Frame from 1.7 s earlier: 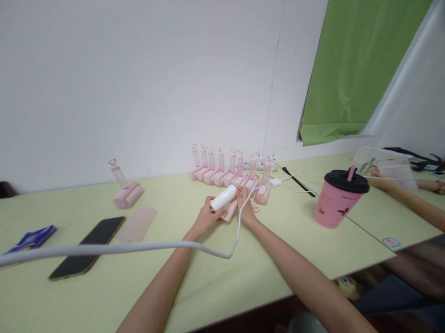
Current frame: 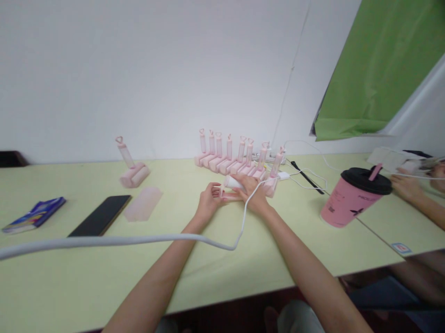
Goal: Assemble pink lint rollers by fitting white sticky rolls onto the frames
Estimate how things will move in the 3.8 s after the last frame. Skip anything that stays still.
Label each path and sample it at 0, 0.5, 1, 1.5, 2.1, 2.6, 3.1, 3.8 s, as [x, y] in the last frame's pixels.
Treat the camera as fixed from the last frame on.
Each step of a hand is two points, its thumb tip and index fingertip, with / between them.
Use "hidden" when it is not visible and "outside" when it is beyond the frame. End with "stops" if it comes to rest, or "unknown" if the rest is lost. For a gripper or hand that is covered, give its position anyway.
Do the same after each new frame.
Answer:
pink lint roller frame: [231, 196] [233, 197] [233, 199] [235, 202] [233, 204] [234, 194] [231, 204] [231, 215]
white sticky roll: [233, 182] [237, 188] [235, 191] [235, 193] [233, 195] [229, 184] [226, 188] [228, 192]
left hand: [229, 201]/[222, 188] [229, 201]/[223, 189] [230, 202]/[225, 183] [232, 204]/[229, 187] [231, 208]/[230, 191] [229, 198]/[222, 187] [237, 202]/[226, 175] [240, 202]/[230, 186]
right hand: [235, 190]/[231, 177] [240, 194]/[233, 182] [236, 196]/[232, 184] [235, 199]/[232, 186] [233, 203]/[235, 185] [241, 180]/[239, 171] [235, 184]/[230, 177] [237, 186]/[232, 184]

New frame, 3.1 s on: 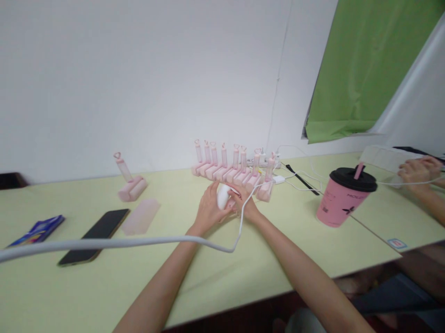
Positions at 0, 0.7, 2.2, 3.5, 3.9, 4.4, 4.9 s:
pink lint roller frame: [227, 211] [228, 222] [236, 220] [214, 198] [212, 199] [213, 203] [215, 203]
white sticky roll: [222, 196] [225, 200] [230, 204] [204, 198] [203, 198] [205, 201] [206, 201]
pink roller handle with heart loop: hidden hidden hidden [226, 207] [227, 192] [226, 201] [228, 201]
left hand: [234, 209]/[221, 183] [237, 209]/[226, 194] [241, 208]/[228, 196] [214, 192]/[204, 187] [211, 192]/[205, 186] [212, 194]/[207, 190] [214, 194]/[208, 191]
right hand: [230, 192]/[225, 185] [233, 193]/[228, 192] [236, 190]/[231, 192] [227, 209]/[225, 199] [232, 198]/[230, 190] [229, 208]/[230, 199] [230, 205]/[233, 200]

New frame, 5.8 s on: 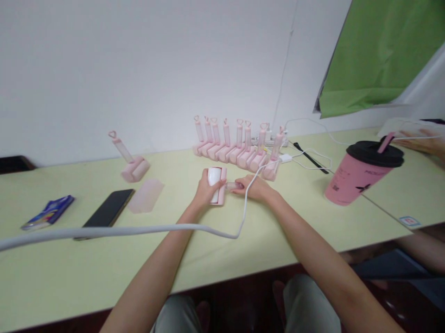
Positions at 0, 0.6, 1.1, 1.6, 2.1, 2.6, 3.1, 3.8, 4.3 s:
pink lint roller frame: [222, 187] [222, 187] [220, 185] [219, 183] [221, 183] [219, 189] [221, 183] [219, 175] [180, 165]
translucent pink roller cover: [146, 196] [146, 196] [132, 204] [196, 182] [202, 182] [211, 186] [212, 182] hidden hidden
pink roller handle with heart loop: [234, 186] [234, 187] [232, 185] [232, 184] [233, 183] [231, 188] [231, 180] [194, 158] [172, 145]
left hand: [223, 180]/[215, 174] [226, 180]/[215, 172] [161, 180]/[146, 177] [196, 168]/[199, 179] [202, 171]/[206, 178] [213, 177]/[211, 181] [213, 174]/[211, 177] [217, 189]/[221, 174] [178, 168]/[170, 165]
right hand: [232, 191]/[239, 189] [229, 192]/[238, 191] [227, 192]/[233, 187] [228, 189]/[234, 187] [230, 190]/[236, 186] [228, 193]/[235, 191] [230, 183]/[232, 176] [232, 176]/[224, 169] [228, 190]/[220, 184]

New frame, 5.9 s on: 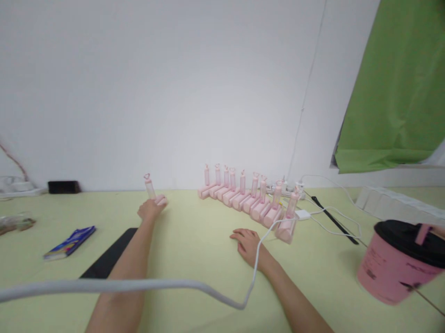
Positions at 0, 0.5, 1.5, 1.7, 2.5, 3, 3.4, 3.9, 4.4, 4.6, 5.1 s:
pink lint roller frame: [158, 203] [199, 223] [224, 239] [225, 242] [236, 228] [234, 232] [224, 239] [227, 237] [200, 217] [193, 222] [196, 232]
white sticky roll: hidden hidden hidden hidden [228, 224] [226, 229] [214, 234] [219, 229] [193, 218] [188, 219] [191, 226]
translucent pink roller cover: hidden hidden [214, 238] [215, 240] [168, 222] [167, 228] [159, 239] stops
pink roller handle with heart loop: [149, 187] [221, 239] [237, 243] [238, 246] [248, 230] [245, 236] [236, 241] [240, 243] [245, 232] [243, 241] [238, 241]
left hand: [167, 203]/[156, 199] [201, 233]/[204, 230] [216, 229]/[219, 221] [216, 234]/[218, 224] [173, 216]/[162, 208] [171, 229]/[164, 216] [224, 232]/[222, 223] [232, 237]/[223, 232] [204, 221]/[187, 215] [195, 225]/[183, 220] [198, 229]/[188, 220]
right hand: [241, 246]/[231, 238] [255, 229]/[251, 226] [238, 244]/[236, 238] [238, 252]/[236, 240] [252, 235]/[248, 225] [249, 238]/[246, 228] [239, 244]/[236, 233] [236, 248]/[244, 240] [249, 238]/[253, 231] [255, 240]/[250, 233] [246, 246]/[242, 233]

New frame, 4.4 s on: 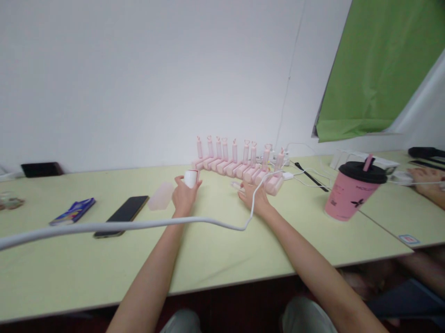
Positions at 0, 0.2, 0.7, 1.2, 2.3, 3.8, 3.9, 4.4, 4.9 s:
pink lint roller frame: [196, 179] [190, 184] [194, 193] [183, 196] [183, 196] [225, 205] [224, 202] [229, 202] [230, 202]
white sticky roll: [190, 179] [185, 182] [189, 188] [182, 192] [182, 192] [225, 193] [223, 194] [228, 195] [230, 195]
pink roller handle with heart loop: [237, 187] [236, 194] [231, 195] [228, 196] [211, 188] hidden hidden hidden hidden
left hand: [200, 182]/[183, 180] [192, 187]/[180, 184] [195, 191]/[185, 184] [223, 200]/[224, 192] [211, 193]/[205, 189] [231, 199]/[225, 188] [230, 198]/[224, 185] [233, 203]/[229, 192] [233, 201]/[229, 191]
right hand: [241, 192]/[243, 187] [246, 193]/[241, 190] [239, 199]/[234, 191] [234, 199]/[231, 195] [245, 192]/[248, 194] [233, 188]/[227, 183] [231, 191]/[225, 184] [232, 201]/[228, 197] [232, 199]/[232, 198]

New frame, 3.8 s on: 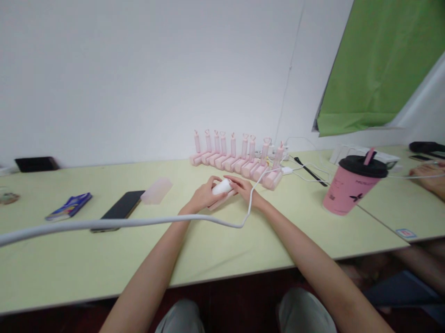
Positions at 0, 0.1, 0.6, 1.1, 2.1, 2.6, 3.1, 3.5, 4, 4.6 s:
pink lint roller frame: [222, 200] [221, 197] [227, 197] [228, 197] [227, 195] [226, 195] [229, 196] [232, 190] hidden hidden
white sticky roll: [222, 188] [220, 188] [225, 190] [227, 189] [225, 188] [224, 188] [221, 194] [224, 191] [199, 181] [211, 185]
left hand: [228, 194]/[222, 183] [228, 193]/[221, 180] [230, 197]/[227, 187] [230, 196]/[227, 186] [228, 195]/[224, 184] [228, 195]/[222, 183] [226, 202]/[225, 187] [231, 197]/[230, 188] [195, 171]/[198, 174] [219, 183]/[213, 175]
right hand: [230, 183]/[224, 177] [228, 186]/[222, 179] [229, 195]/[225, 191] [230, 194]/[229, 193] [232, 191]/[228, 192] [231, 189]/[230, 186] [224, 199]/[232, 194] [224, 193]/[238, 190] [228, 194]/[236, 194] [236, 187]/[237, 188]

